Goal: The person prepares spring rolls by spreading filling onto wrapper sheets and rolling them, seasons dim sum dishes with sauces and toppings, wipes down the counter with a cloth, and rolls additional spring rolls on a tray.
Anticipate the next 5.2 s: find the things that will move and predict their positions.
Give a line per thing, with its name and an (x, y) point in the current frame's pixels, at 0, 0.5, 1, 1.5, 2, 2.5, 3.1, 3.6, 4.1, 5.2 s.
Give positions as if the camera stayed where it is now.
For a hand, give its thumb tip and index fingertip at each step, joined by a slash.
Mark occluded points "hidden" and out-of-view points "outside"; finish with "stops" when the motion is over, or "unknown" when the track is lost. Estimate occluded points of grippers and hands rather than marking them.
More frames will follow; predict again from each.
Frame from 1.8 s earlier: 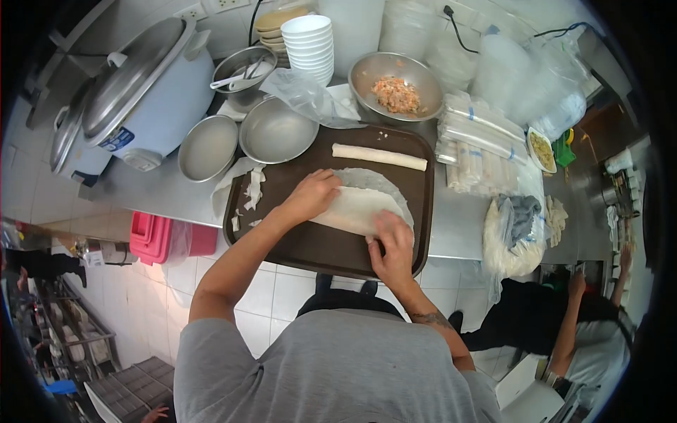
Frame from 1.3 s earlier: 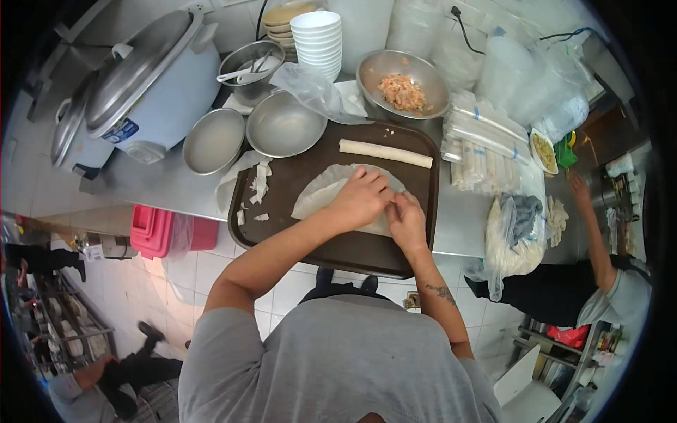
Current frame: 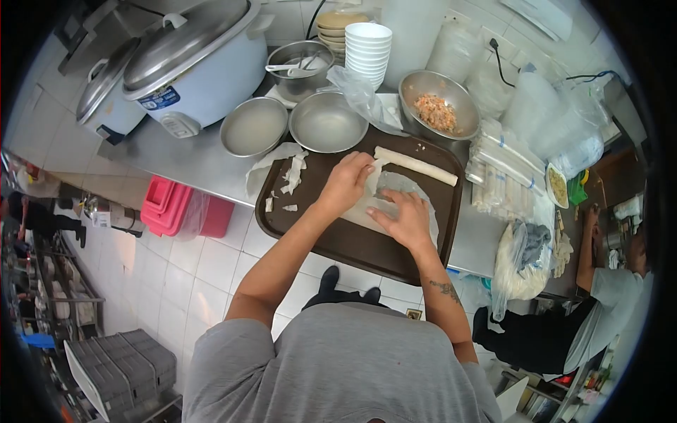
narrow wrapper strip: (373, 177) (367, 218) (347, 181) (333, 165) (339, 174) (349, 187) (318, 173) stops
large wrapper scrap: (263, 166) (263, 166) (263, 166) (263, 166) (263, 166) (263, 166) (263, 168) (272, 155) (297, 167) (283, 177)
left hand: (369, 167)/(369, 163) (354, 199)/(370, 188) (349, 180)/(349, 186) (338, 175)/(339, 181) (338, 179)/(338, 174) (344, 198)/(343, 192) (296, 198)/(286, 198) (256, 177)/(255, 169) (305, 200)/(306, 186) (356, 230)/(370, 211)
right hand: (378, 205)/(383, 201) (361, 208)/(363, 202) (357, 208)/(357, 207) (353, 210)/(356, 211) (346, 205)/(352, 201) (344, 206)/(345, 204) (342, 216)/(345, 193) (389, 221)/(392, 205) (391, 209)/(393, 201) (400, 249)/(410, 225)

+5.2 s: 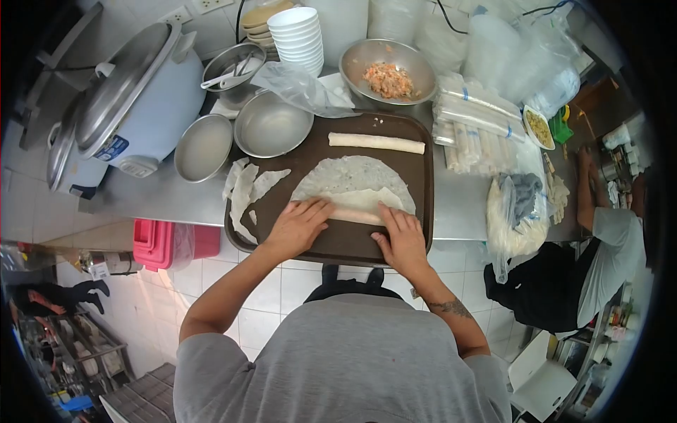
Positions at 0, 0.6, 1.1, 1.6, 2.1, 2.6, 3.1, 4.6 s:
left hand: (326, 226)/(334, 204) (309, 217)/(312, 197) (325, 227)/(331, 207) (341, 227)/(346, 209) (322, 228)/(330, 207) (329, 225)/(334, 207) (313, 223)/(315, 208) (337, 206)/(342, 205)
right hand: (375, 235)/(380, 208) (377, 229)/(385, 203) (347, 239)/(349, 207) (360, 233)/(359, 211) (371, 236)/(368, 213) (354, 234)/(351, 211) (381, 238)/(380, 217) (385, 208)/(385, 202)

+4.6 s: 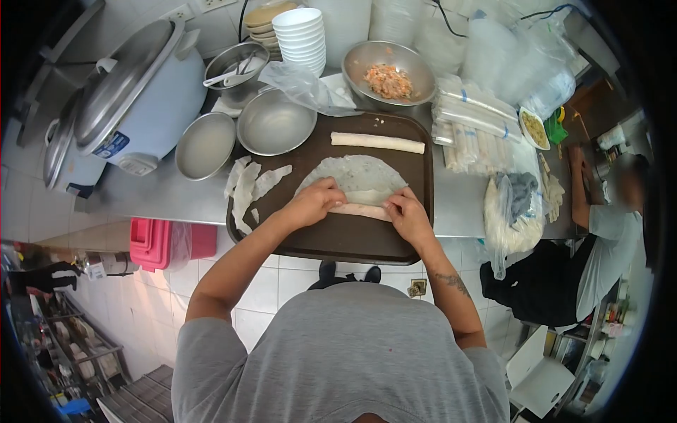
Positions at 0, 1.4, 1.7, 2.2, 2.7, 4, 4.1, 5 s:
filled spring roll wrapper: (360, 199) (357, 193) (358, 190) (360, 188) (359, 183) (360, 164) (360, 163) (346, 155)
left hand: (340, 204)/(344, 203) (332, 205)/(350, 192) (332, 204)/(351, 187) (331, 195)/(349, 185) (328, 193)/(347, 179) (333, 170)/(347, 156) (336, 171)/(349, 156) (335, 170)/(343, 144)
right hand: (386, 206)/(386, 200) (367, 217)/(357, 195) (372, 206)/(362, 189) (385, 204)/(373, 186) (383, 199)/(375, 183) (382, 175)/(370, 158) (381, 172)/(371, 155) (354, 164)/(362, 158)

